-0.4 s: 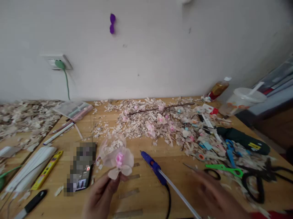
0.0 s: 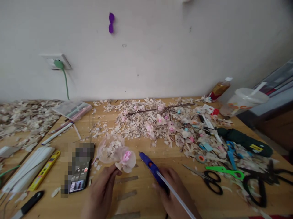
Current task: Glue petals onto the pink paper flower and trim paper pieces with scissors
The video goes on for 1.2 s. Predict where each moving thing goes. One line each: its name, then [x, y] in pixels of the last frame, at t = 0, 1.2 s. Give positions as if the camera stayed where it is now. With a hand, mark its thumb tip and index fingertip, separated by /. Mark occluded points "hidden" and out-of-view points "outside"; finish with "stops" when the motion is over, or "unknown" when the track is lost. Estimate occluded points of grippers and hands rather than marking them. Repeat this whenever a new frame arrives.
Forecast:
pink and white paper flower on a twig stem: [126, 159] [136, 173]
blue hot glue gun: [154, 170] [179, 214]
left hand: [115, 174]/[118, 169] [120, 180]/[127, 177]
right hand: [156, 180]/[154, 169] outside/[170, 207]

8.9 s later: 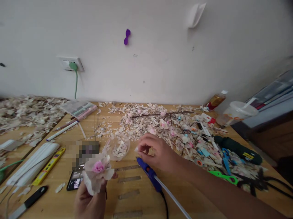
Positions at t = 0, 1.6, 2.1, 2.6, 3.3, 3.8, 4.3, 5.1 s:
pink and white paper flower on a twig stem: [98, 171] [139, 199] [147, 195] [147, 192] [147, 192] [148, 188] [136, 177] [135, 160]
thin whitish petal: [138, 150] hidden [154, 201] [153, 196] [153, 195] [155, 190] hidden hidden
left hand: [109, 174]/[107, 174] [133, 190]/[123, 190] [137, 191]/[133, 190] [132, 191]/[136, 184] [130, 192]/[136, 183] [129, 190]/[136, 181] [130, 184]/[129, 178] [143, 190]/[136, 184]

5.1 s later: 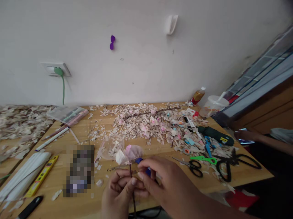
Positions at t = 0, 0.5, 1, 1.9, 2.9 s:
pink and white paper flower on a twig stem: [129, 155] [130, 194] [135, 192] [139, 186] [134, 187]
left hand: [137, 178]/[131, 175] [133, 192]/[127, 197] [136, 193]/[130, 202] [137, 189]/[134, 195] [128, 187]/[126, 183]
right hand: [144, 174]/[139, 172] [135, 203]/[137, 203] [134, 201]/[133, 193] [136, 195]/[133, 182] [155, 180]/[142, 176]

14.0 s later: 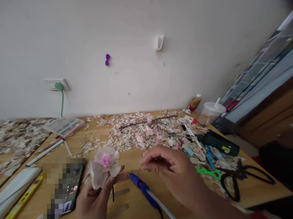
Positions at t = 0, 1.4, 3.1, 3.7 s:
pink and white paper flower on a twig stem: [105, 165] [107, 165] [132, 188] [137, 190]
thin whitish petal: hidden [144, 154] [148, 191] [145, 181]
left hand: [114, 173]/[117, 170] [116, 177]/[118, 178] [132, 189]/[130, 195] [141, 189]/[139, 198]
right hand: [146, 160]/[143, 161] [146, 158]/[145, 158] [152, 209]/[143, 195] [157, 200]/[145, 183]

